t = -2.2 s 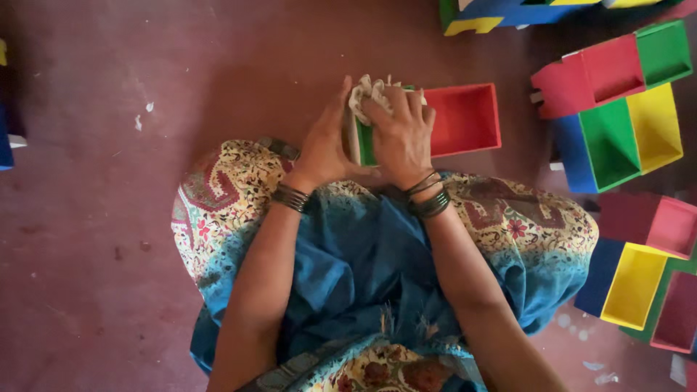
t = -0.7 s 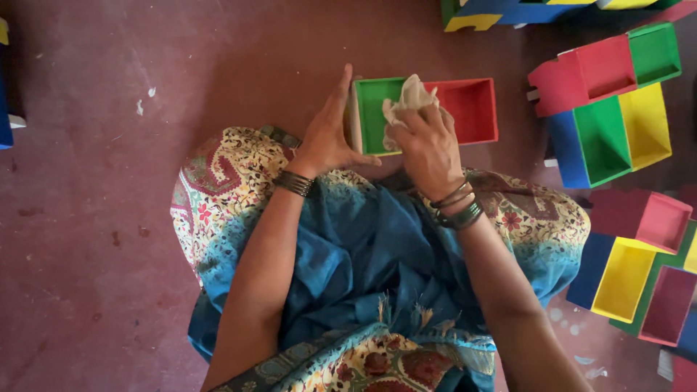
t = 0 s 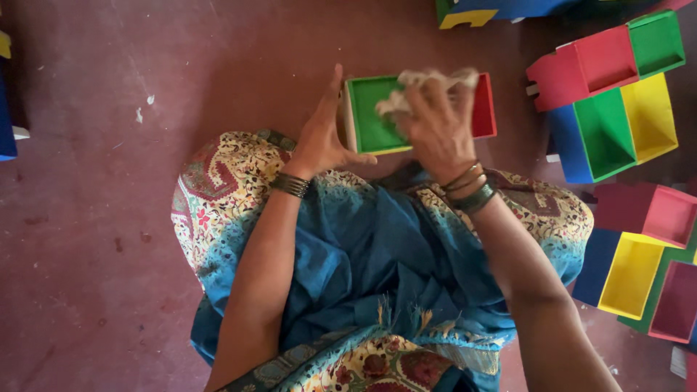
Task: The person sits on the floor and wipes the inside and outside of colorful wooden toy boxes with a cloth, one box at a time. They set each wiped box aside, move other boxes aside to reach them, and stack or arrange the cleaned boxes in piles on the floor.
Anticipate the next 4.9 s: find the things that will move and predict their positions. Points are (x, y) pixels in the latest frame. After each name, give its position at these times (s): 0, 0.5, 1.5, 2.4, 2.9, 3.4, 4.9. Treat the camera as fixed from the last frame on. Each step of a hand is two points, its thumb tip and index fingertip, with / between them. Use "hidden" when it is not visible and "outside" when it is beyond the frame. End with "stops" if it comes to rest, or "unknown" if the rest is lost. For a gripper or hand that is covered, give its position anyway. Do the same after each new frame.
beige wiping cloth: (419, 89) (396, 101) (379, 114) (403, 111) (396, 120) (391, 120) (440, 89)
right hand: (406, 120)/(391, 113) (400, 145)/(394, 138) (377, 171)/(363, 151) (402, 143)/(397, 142) (397, 155)/(383, 145) (401, 160)/(379, 126) (448, 104)/(453, 76)

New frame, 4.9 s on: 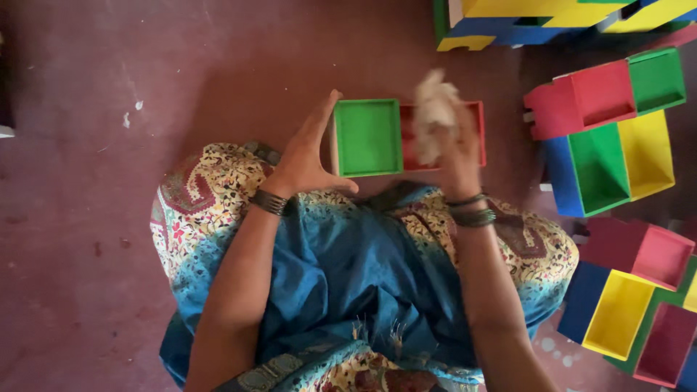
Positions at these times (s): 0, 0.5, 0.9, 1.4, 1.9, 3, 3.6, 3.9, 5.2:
beige wiping cloth: (435, 111) (442, 124) (410, 149) (437, 163) (402, 139) (441, 135) (438, 127) stops
green and red wooden truck box with blue sides: (407, 136) (403, 136) (406, 143) (402, 161) (405, 172) (384, 159) (378, 154) stops
left hand: (356, 188)/(330, 92) (338, 135)/(317, 94) (350, 159)/(326, 105) (361, 166)/(335, 99) (368, 189)/(352, 112) (335, 152)/(321, 98) outside outside outside
right hand: (442, 126)/(449, 99) (443, 141)/(442, 118) (413, 151)/(403, 149) (459, 158)/(445, 150) (421, 169)/(398, 144) (434, 144)/(439, 127) (434, 139)/(435, 127) stops

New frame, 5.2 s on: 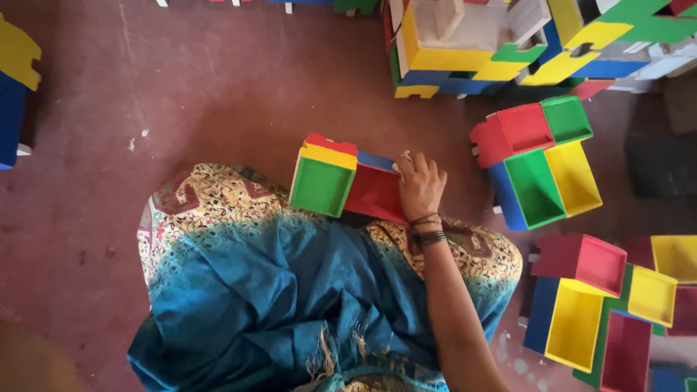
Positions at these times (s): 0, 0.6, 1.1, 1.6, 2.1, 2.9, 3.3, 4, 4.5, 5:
beige wiping cloth: (402, 161) (402, 161) (411, 160) (439, 175) (458, 184) (386, 169) (348, 137) (359, 129) (404, 179) (426, 93)
green and red wooden truck box with blue sides: (352, 183) (352, 183) (355, 180) (366, 183) (372, 172) (375, 167) (379, 162) (368, 156) (363, 156) (330, 135)
left hand: outside (72, 225)/(55, 147) (318, 165)/(298, 124) (322, 166)/(309, 129) (327, 150)/(319, 124) (333, 149)/(318, 123) (334, 149)/(321, 121) (317, 144)/(303, 122) (317, 150)/(298, 126) (305, 191)/(247, 136)
right hand: (399, 167)/(398, 159) (399, 170)/(398, 160) (391, 170)/(406, 156) (462, 169)/(439, 167) (477, 177)/(479, 170) (384, 172)/(386, 158) (333, 178)/(334, 145) (374, 169)/(366, 140) (436, 190)/(425, 172) (447, 122)/(440, 99)

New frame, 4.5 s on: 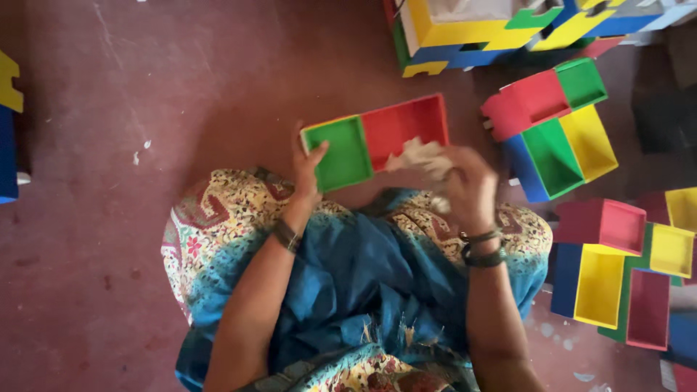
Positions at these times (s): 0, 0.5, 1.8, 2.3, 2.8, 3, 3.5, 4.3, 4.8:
beige wiping cloth: (423, 163) (451, 75) (464, 91) (321, 189) (356, 91) (346, 101) (401, 115) (318, 104) (308, 108)
green and red wooden truck box with blue sides: (372, 142) (347, 127) (350, 122) (291, 100) (266, 102) (291, 94) (296, 93) (331, 98) (325, 101)
left hand: (326, 141)/(302, 117) (327, 188)/(261, 138) (276, 179)/(265, 142) (245, 167)/(274, 139) (233, 158)/(264, 131) (242, 163)/(267, 132) (241, 168)/(220, 131) (271, 174)/(273, 151) (267, 173)/(225, 122)
right hand: (456, 171)/(443, 153) (475, 103)/(467, 80) (485, 99)/(480, 81) (314, 218)/(317, 203) (387, 111)/(394, 84) (347, 109)/(359, 74) (406, 147)/(427, 120) (317, 132)/(298, 106) (318, 124)/(308, 91)

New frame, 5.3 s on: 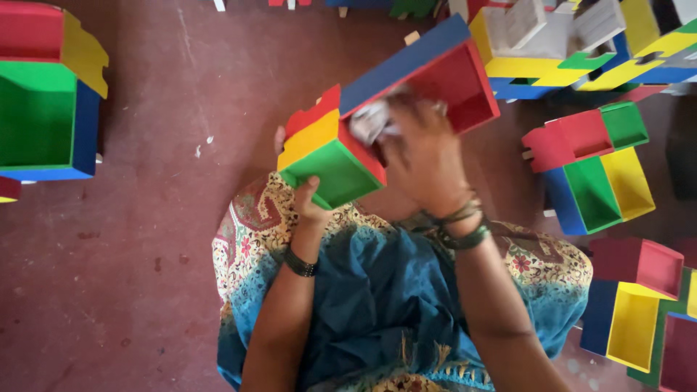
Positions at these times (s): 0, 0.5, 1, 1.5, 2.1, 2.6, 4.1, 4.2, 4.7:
beige wiping cloth: (376, 118) (366, 185) (412, 84) (403, 121) (410, 131) (405, 202) (442, 201) stops
green and red wooden truck box with blue sides: (381, 111) (373, 108) (374, 111) (385, 121) (397, 135) (362, 114) (522, 156) (522, 159) (517, 167)
left hand: (315, 177)/(315, 151) (309, 169)/(318, 149) (309, 176)/(310, 151) (316, 179)/(293, 142) (336, 174)/(300, 126) (289, 161)/(287, 139) (395, 145)/(392, 128) (399, 159)/(403, 150) (440, 160)/(436, 155)
right hand: (394, 141)/(390, 107) (389, 196)/(371, 180) (405, 124)/(408, 84) (378, 144)/(360, 124) (408, 158)/(398, 149) (425, 211)/(421, 207) (467, 192)/(471, 188) (467, 188)/(474, 186) (469, 192)/(477, 189)

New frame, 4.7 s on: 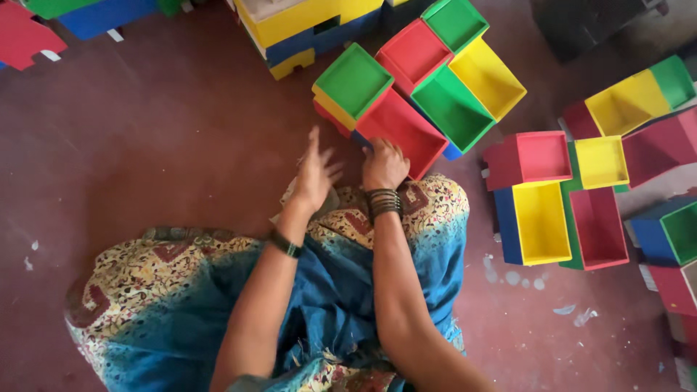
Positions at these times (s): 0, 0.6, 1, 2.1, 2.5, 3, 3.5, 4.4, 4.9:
beige wiping cloth: (296, 196) (296, 196) (296, 196) (299, 204) (295, 205) outside outside (294, 192) (307, 194)
green and red wooden truck box with blue sides: (379, 113) (402, 97) (416, 74) (416, 68) stops
green and red wooden truck box with yellow sides: hidden hidden hidden hidden hidden outside outside (278, 145) (269, 171)
left hand: (309, 139)/(317, 129) (349, 102)/(364, 96) (370, 72)/(385, 75) (206, 144)/(213, 138) (125, 163)/(148, 156) (181, 145)/(194, 136) (190, 142)/(209, 140) (209, 154)/(240, 128) (250, 176)/(224, 153)
right hand: (366, 150)/(373, 144) (383, 135)/(388, 127) (396, 116)/(400, 108) (306, 192)/(302, 162) (312, 195)/(306, 195) outside outside (314, 165)/(304, 157) (305, 180)/(293, 169)

